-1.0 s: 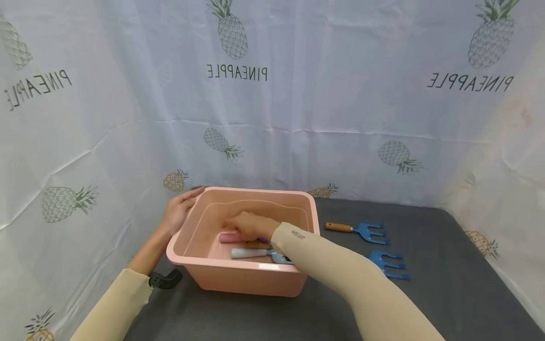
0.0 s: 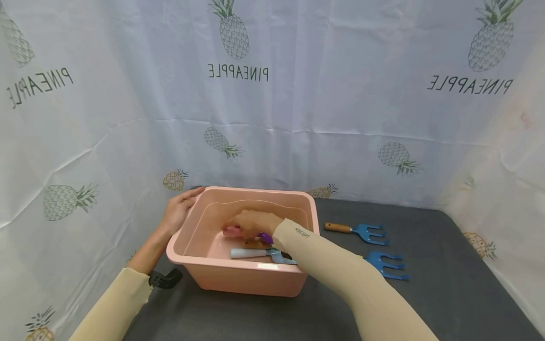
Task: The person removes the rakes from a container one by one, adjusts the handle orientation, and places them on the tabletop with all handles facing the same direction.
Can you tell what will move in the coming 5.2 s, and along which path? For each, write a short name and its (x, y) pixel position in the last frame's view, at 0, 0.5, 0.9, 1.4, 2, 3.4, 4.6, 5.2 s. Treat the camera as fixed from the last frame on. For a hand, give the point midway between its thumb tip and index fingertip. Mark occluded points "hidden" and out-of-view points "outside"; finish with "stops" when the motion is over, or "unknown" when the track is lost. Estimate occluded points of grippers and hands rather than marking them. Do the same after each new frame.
purple rake with pink handle: (261, 237) (261, 233) (260, 230) (266, 224) (270, 219) (295, 209) (360, 225) (382, 243)
right hand: (223, 236) (227, 235) (224, 231) (219, 222) (236, 215) (271, 208) (320, 223) (351, 233)

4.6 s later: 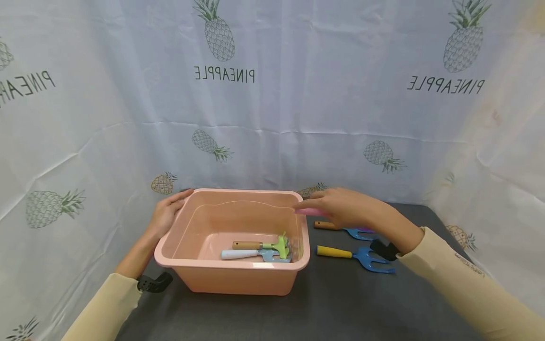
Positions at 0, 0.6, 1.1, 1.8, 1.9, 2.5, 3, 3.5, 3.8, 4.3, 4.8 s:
purple rake with pink handle: (342, 221) (364, 238) (370, 258) (367, 287) stops
right hand: (305, 220) (336, 230) (342, 248) (340, 278) (339, 279) (336, 284) (338, 285) (337, 287) (336, 285) (333, 246) (303, 215)

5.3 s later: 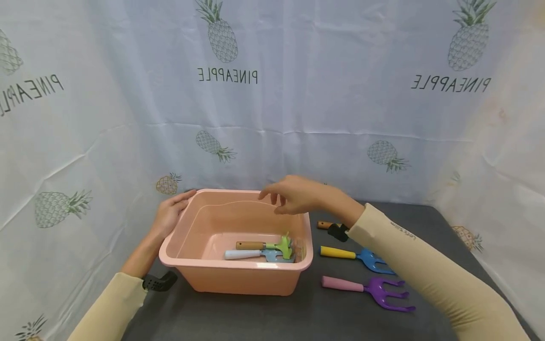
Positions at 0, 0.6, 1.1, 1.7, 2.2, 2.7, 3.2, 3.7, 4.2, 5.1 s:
green rake with wooden handle: (266, 245) (266, 245) (266, 245) (266, 245) (266, 245) (266, 245) (266, 245) (265, 246) (263, 241) (259, 236)
right hand: (265, 209) (237, 215) (234, 228) (237, 232) (235, 236) (240, 244) (243, 248) (245, 249) (244, 241) (236, 233)

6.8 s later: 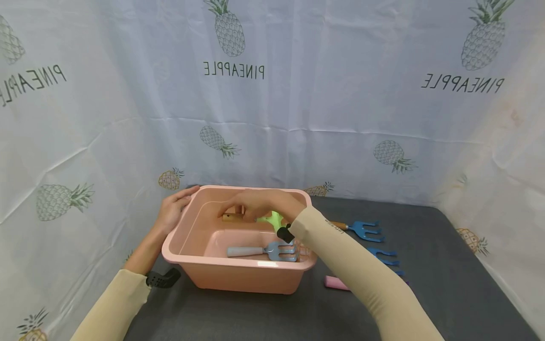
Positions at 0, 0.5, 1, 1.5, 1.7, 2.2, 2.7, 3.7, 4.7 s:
green rake with wooden handle: (256, 219) (256, 209) (270, 198) (299, 198) (309, 198) (336, 201) (372, 213) (415, 233) (430, 246)
right hand: (231, 218) (227, 210) (239, 199) (261, 201) (272, 199) (304, 201) (338, 210) (384, 229) (406, 243)

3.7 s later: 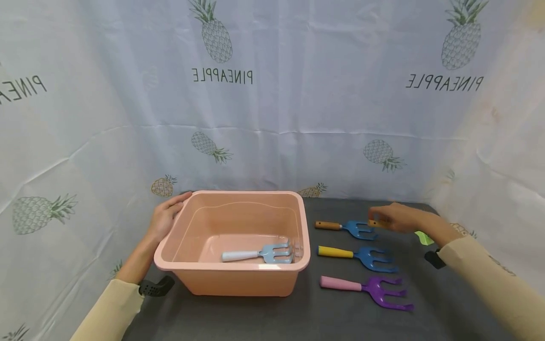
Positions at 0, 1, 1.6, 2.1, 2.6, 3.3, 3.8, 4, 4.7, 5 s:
green rake with wooden handle: (402, 228) (420, 240) (419, 242) (420, 242) (420, 242) (413, 241) stops
right hand: (376, 227) (398, 240) (395, 242) (397, 243) (396, 242) (398, 230) (375, 212) (362, 208) (320, 199) (303, 200)

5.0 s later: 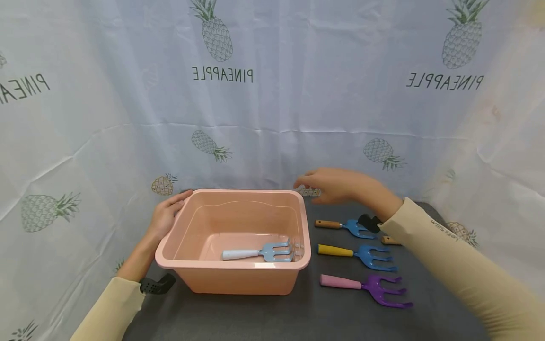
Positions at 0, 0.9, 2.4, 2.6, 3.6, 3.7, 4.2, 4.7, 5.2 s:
light blue rake with white handle: (258, 253) (258, 253) (258, 253) (258, 253) (257, 252) (257, 251) (256, 251) (254, 246) (251, 242)
right hand: (302, 199) (257, 202) (221, 240) (222, 245) (231, 256) (232, 256) (230, 254) (226, 250) (223, 246)

